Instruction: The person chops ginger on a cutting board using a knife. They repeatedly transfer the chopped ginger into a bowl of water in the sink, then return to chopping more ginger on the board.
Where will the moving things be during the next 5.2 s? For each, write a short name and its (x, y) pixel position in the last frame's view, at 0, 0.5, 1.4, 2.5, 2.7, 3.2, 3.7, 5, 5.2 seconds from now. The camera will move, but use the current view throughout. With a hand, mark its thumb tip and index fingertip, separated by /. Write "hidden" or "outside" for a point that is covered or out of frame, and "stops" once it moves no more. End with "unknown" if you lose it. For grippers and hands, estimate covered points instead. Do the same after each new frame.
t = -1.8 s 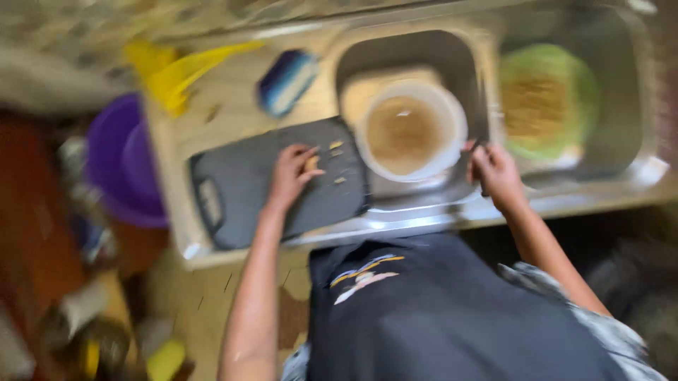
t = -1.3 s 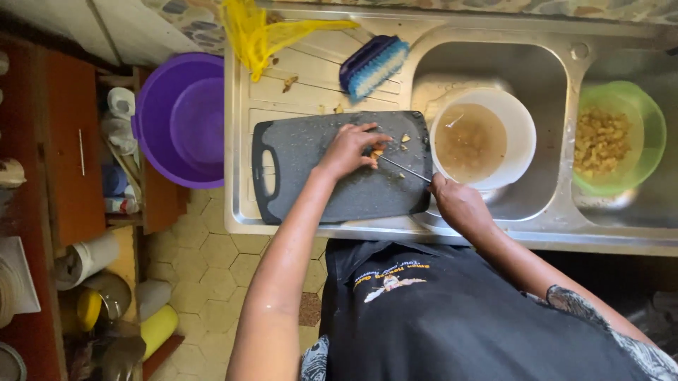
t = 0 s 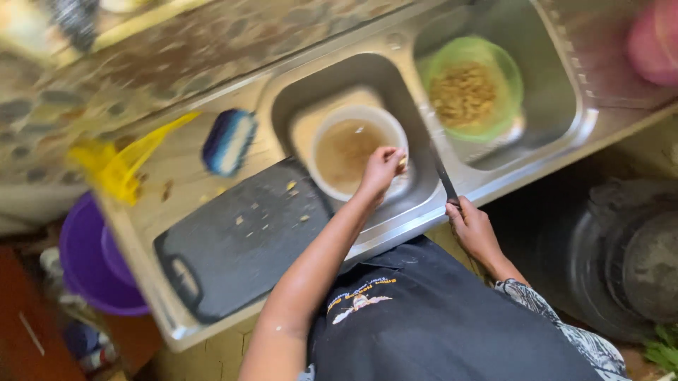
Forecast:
kitchen knife with black handle: (446, 182) (506, 156) (479, 145) (421, 128) (409, 137) (328, 184) (293, 222) (307, 208) (287, 214)
handful of ginger pieces: hidden hidden (381, 170) (381, 149) (364, 159) (244, 218) (236, 229) (228, 240) (228, 240)
left hand: (403, 148)/(400, 147) (341, 145)/(331, 138) (395, 150)/(391, 158) (366, 125)/(387, 131) (347, 136)/(367, 137) (264, 223)/(245, 208) (249, 236)/(227, 209) (276, 211)/(266, 205) (270, 215)/(260, 210)
right hand: (448, 204)/(448, 207) (509, 185)/(505, 195) (492, 173)/(491, 182) (436, 159)/(437, 168) (424, 167)/(426, 177) (344, 211)/(356, 213) (313, 233)/(322, 228) (335, 226)/(344, 223) (312, 236)/(319, 226)

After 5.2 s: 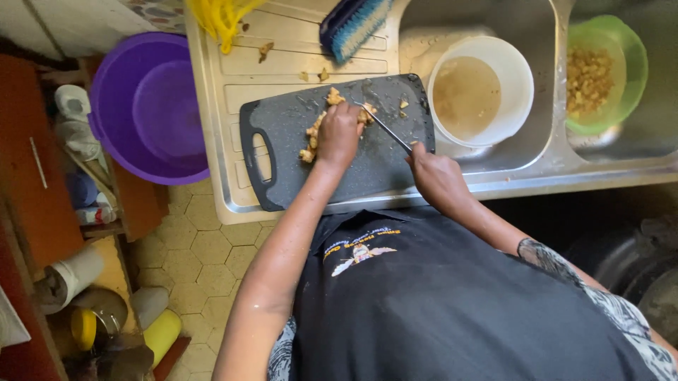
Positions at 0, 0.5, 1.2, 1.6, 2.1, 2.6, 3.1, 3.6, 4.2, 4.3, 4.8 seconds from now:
kitchen knife with black handle: (391, 131) (394, 144) (383, 132) (389, 148) (458, 150) (565, 149) (619, 131) (438, 135) (401, 108) (388, 95) (363, 89)
chopped ginger chunks: (367, 113) (367, 113) (368, 111) (369, 116) (376, 107) (452, 104) hidden hidden hidden hidden hidden
left hand: (361, 129)/(357, 119) (359, 128)/(357, 121) (353, 121)/(352, 121) (354, 121)/(351, 118) (382, 120)/(379, 113) (445, 91)/(457, 86) (500, 90)/(497, 79) (347, 145)/(338, 134) (355, 120)/(359, 105) (362, 127)/(370, 109) (372, 128)/(365, 106)
right hand: (409, 162)/(419, 155) (413, 176)/(423, 171) (400, 164)/(409, 161) (404, 178)/(416, 174) (467, 185)/(475, 186) (564, 178)/(565, 182) (611, 165)/(602, 174) (480, 161)/(477, 149) (412, 143)/(416, 149) (397, 133)/(406, 145) (373, 125)/(376, 143)

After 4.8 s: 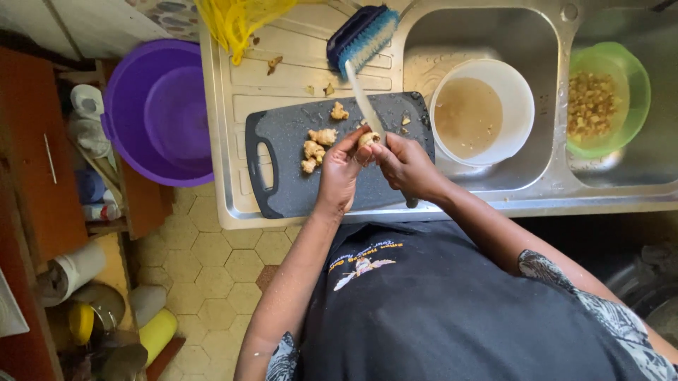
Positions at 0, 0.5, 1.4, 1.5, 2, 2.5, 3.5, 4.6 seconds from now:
kitchen knife with black handle: (367, 108) (341, 81) (323, 91) (317, 89) (314, 72) (384, 112) (388, 151) (394, 150)
pale ginger knob: (369, 140) (318, 136) (326, 128) (324, 126) (302, 129) (359, 139) (373, 140) (376, 141)
left hand: (373, 146)/(368, 124) (307, 143)/(320, 120) (325, 137)/(320, 111) (324, 136)/(320, 111) (307, 140)/(299, 115) (364, 152)/(359, 124) (371, 139)/(380, 131) (373, 147)/(370, 143)
right hand: (374, 142)/(377, 160) (365, 103)/(360, 135) (326, 134)/(340, 150) (326, 132)/(339, 150) (336, 102)/(343, 127) (404, 143)/(409, 138) (417, 168)/(410, 163) (411, 181)/(416, 181)

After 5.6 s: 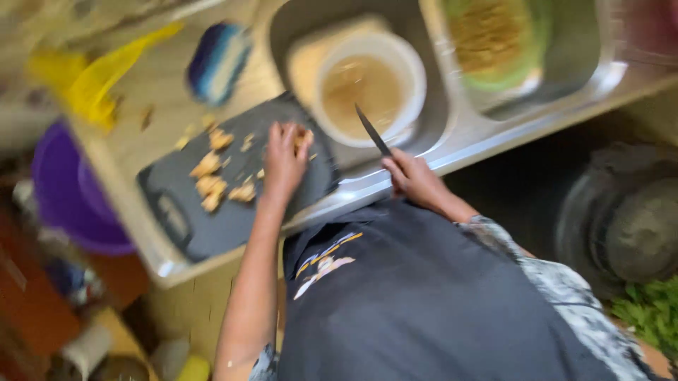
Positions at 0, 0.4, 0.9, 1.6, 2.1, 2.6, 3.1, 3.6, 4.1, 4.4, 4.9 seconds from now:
kitchen knife with black handle: (374, 133) (543, 65) (367, 115) (274, 183) (279, 182) (301, 171) (282, 172) (281, 173) (271, 177) (305, 166) (417, 118)
pale ginger knob: (302, 140) (505, 28) hidden hidden hidden hidden hidden hidden hidden hidden hidden
branched ginger piece: (243, 193) (243, 193) (241, 194) (256, 176) (258, 177) (267, 167) (262, 167) (259, 166) (264, 164) (263, 165) (271, 143)
left hand: (313, 139)/(306, 132) (476, 38)/(452, 27) (255, 189)/(232, 178) (258, 190)/(251, 179) (261, 193)/(255, 178) (276, 172)/(258, 163) (265, 176)/(257, 178) (261, 183)/(251, 181) (262, 182)/(257, 184) (285, 179)/(248, 156) (280, 138)/(278, 138)
right hand: (386, 164)/(388, 163) (520, 85)/(509, 86) (391, 137)/(387, 130) (307, 187)/(312, 188) (312, 187)/(308, 185) (336, 185)/(336, 183) (317, 188)/(316, 186) (317, 194)/(319, 188) (307, 192)/(305, 185) (334, 192)/(338, 185) (429, 150)/(435, 153)

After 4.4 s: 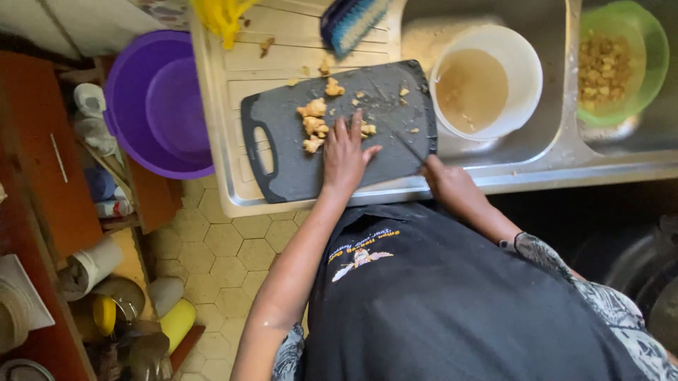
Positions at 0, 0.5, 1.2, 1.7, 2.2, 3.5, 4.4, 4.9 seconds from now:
kitchen knife with black handle: (405, 143) (533, 128) (548, 98) (384, 124) (391, 134) (376, 131) (426, 139) (520, 122)
branched ginger piece: (366, 129) (388, 108) hidden hidden hidden hidden hidden hidden
plump ginger piece: (312, 108) (312, 108) (312, 108) (355, 117) (363, 119) (363, 115) hidden hidden
left hand: (380, 150)/(356, 116) (385, 109)/(384, 108) (406, 91)/(401, 79) (358, 131)/(350, 108) (365, 131)/(369, 116) (358, 127)/(359, 117) (399, 141)/(376, 101) (415, 141)/(411, 128)
right hand: (426, 177)/(431, 172) (536, 163)/(537, 168) (576, 132)/(567, 117) (418, 151)/(424, 146) (411, 154)/(416, 153) (391, 167)/(399, 165) (445, 174)/(455, 175) (532, 159)/(536, 162)

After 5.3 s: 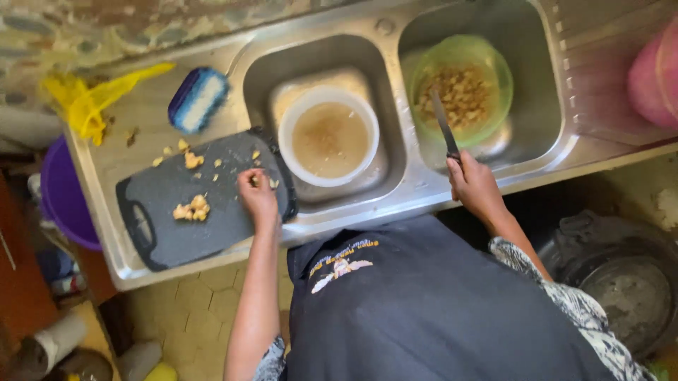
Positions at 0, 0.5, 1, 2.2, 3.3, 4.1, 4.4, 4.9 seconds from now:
kitchen knife with black handle: (445, 127) (512, 134) (326, 166) (257, 182) (255, 185) (291, 190) (342, 170) (495, 113)
handful of ginger pieces: (192, 210) (192, 210) (197, 205) (221, 187) (228, 186) (194, 203) (233, 169) (450, 99)
left hand: (266, 173)/(263, 170) (399, 81)/(406, 100) (212, 206)/(188, 194) (243, 197)/(214, 182) (236, 198)/(222, 193) (244, 197)/(212, 172) (243, 173)/(244, 167) (398, 80)/(398, 92)
right hand: (448, 162)/(453, 172) (501, 171)/(496, 185) (354, 188)/(358, 181) (286, 205)/(290, 202) (282, 212)/(284, 200) (310, 222)/(317, 215) (352, 206)/(365, 203) (478, 153)/(481, 164)

